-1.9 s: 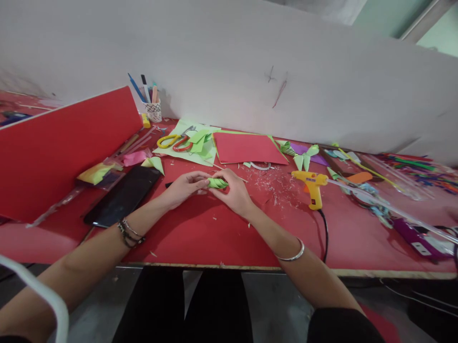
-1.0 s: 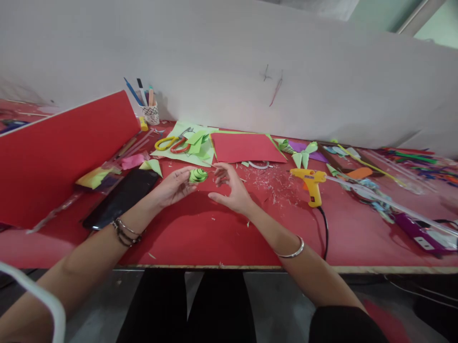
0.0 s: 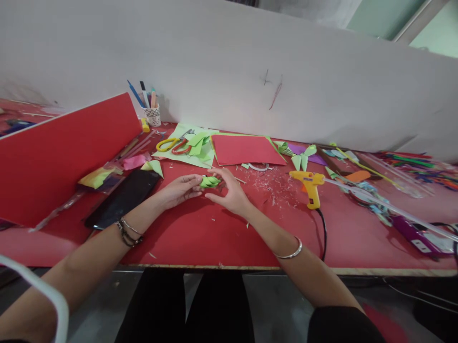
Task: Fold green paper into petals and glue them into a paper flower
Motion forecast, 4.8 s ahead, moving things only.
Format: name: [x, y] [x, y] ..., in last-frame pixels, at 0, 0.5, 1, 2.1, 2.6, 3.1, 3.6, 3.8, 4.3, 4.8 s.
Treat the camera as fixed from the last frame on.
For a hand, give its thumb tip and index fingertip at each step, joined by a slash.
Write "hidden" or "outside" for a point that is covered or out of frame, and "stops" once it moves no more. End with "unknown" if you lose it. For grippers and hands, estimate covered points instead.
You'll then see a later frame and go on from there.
layered green paper flower: [210, 182] [213, 187] [213, 187] [213, 187] [213, 184] [213, 186] [216, 185] [222, 180] stops
light green paper cone: [156, 168] [156, 168] [156, 168] [156, 168] [156, 168] [156, 168] [156, 168] [156, 168] [165, 171] [186, 172]
left hand: [203, 179]/[203, 180] [207, 186]/[207, 184] [206, 186]/[207, 184] [206, 183]/[207, 181] [205, 182]/[205, 180] [207, 183]/[207, 182] [198, 172]/[198, 176] [185, 165]/[186, 166] [173, 170]/[158, 168] [182, 175]/[191, 157]
right hand: [206, 195]/[206, 173] [206, 192]/[203, 184] [207, 191]/[204, 184] [208, 190]/[206, 185] [208, 190]/[205, 179] [209, 189]/[204, 184] [212, 190]/[209, 185] [217, 184]/[215, 178] stops

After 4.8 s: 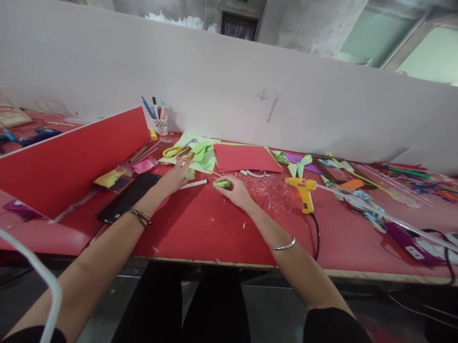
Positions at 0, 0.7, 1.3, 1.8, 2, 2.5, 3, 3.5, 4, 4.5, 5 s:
light green paper cone: [190, 174] [206, 175] [212, 163] [208, 175] [210, 179] [210, 181] [211, 182] [211, 183] [211, 184] [210, 182] [210, 179]
left hand: [185, 179]/[194, 162] [205, 182]/[205, 178] [210, 170]/[211, 168] [215, 183]/[212, 183] [216, 187]/[216, 186] [217, 187]/[216, 187] [219, 189]/[216, 187] [220, 191]/[222, 184] [219, 190]/[217, 185] [218, 189]/[220, 186] [218, 189]/[222, 182]
right hand: [217, 188]/[216, 183] [220, 183]/[219, 179] [221, 181]/[221, 177] [220, 181]/[221, 176] [219, 182]/[220, 177] [217, 185]/[218, 181] [218, 186]/[217, 184] [216, 186]/[216, 180] [215, 186]/[214, 185] [216, 186]/[213, 181] [219, 182]/[210, 175]

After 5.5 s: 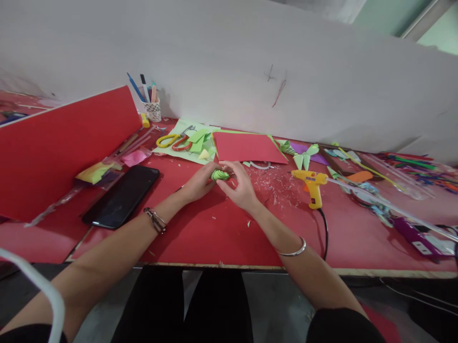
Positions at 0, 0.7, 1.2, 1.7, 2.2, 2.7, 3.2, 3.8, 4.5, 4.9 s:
layered green paper flower: [221, 175] [215, 177] [213, 183] [217, 183] [224, 179] [226, 180] [221, 178] stops
light green paper cone: [215, 175] [211, 177] [209, 182] [211, 182] [212, 181] [207, 167] [210, 168] [216, 165] [204, 157] [204, 165]
yellow hot glue gun: [312, 184] [312, 184] [312, 184] [312, 184] [312, 184] [312, 184] [312, 184] [308, 181] [285, 132] [254, 157]
left hand: [218, 179]/[224, 174] [223, 187]/[224, 186] [218, 187]/[225, 183] [216, 189]/[223, 186] [218, 187]/[222, 185] [208, 172]/[208, 172] [215, 174]/[212, 171] [217, 172]/[214, 171] [204, 163]/[203, 160] [203, 169]/[201, 171]
right hand: [219, 181]/[219, 164] [216, 184]/[214, 165] [214, 189]/[204, 178] [215, 188]/[210, 182] [218, 183]/[218, 178] [222, 186]/[221, 180] [247, 185]/[244, 176] [315, 196]/[309, 193] [277, 144]/[277, 150] [242, 170]/[248, 167]

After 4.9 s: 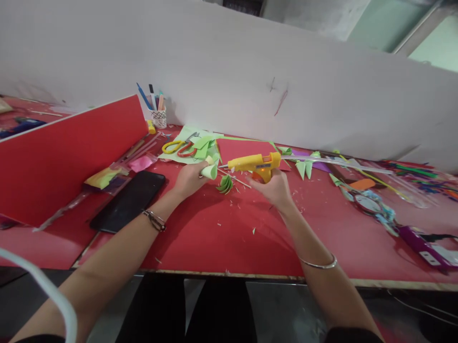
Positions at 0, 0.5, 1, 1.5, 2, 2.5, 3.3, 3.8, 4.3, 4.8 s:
yellow hot glue gun: [259, 164] [247, 172] [249, 170] [250, 168] [252, 167] stops
right hand: [247, 177]/[253, 173] [242, 184]/[247, 182] [249, 184]/[250, 177] [253, 182]/[252, 173] [254, 181]/[253, 170] [253, 180]/[253, 168] [254, 179]/[256, 178] [255, 178]/[257, 176] [248, 176]/[257, 170] [254, 178]/[258, 165]

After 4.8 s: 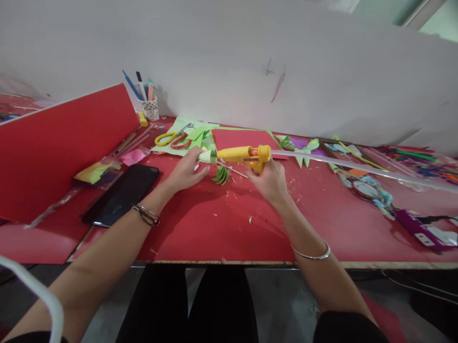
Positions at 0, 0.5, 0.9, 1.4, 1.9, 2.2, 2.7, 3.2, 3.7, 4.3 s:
left hand: [208, 166]/[205, 162] [206, 165]/[204, 162] [202, 163]/[203, 158] [200, 160]/[204, 157] [202, 162]/[204, 159] [202, 161]/[205, 157] [199, 151]/[203, 162] [203, 156]/[204, 162] [210, 171]/[204, 172] [204, 165]/[204, 165]

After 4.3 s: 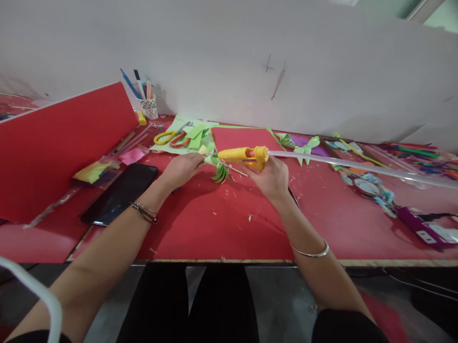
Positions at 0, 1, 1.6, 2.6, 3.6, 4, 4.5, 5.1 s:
yellow hot glue gun: [248, 155] [248, 151] [248, 152] [248, 153] [250, 152] [252, 150] [253, 149] [263, 145]
left hand: [203, 164]/[203, 164] [203, 165]/[201, 167] [200, 162]/[198, 164] [199, 155]/[201, 152] [198, 155]/[202, 152] [201, 159]/[203, 156] [202, 163]/[204, 163] [205, 162]/[205, 167]
right hand: [241, 163]/[253, 158] [253, 166]/[252, 155] [254, 167]/[254, 157] [241, 171]/[248, 156] [252, 169]/[252, 155] [255, 167]/[253, 156] [255, 166]/[255, 154] [252, 159]/[258, 158]

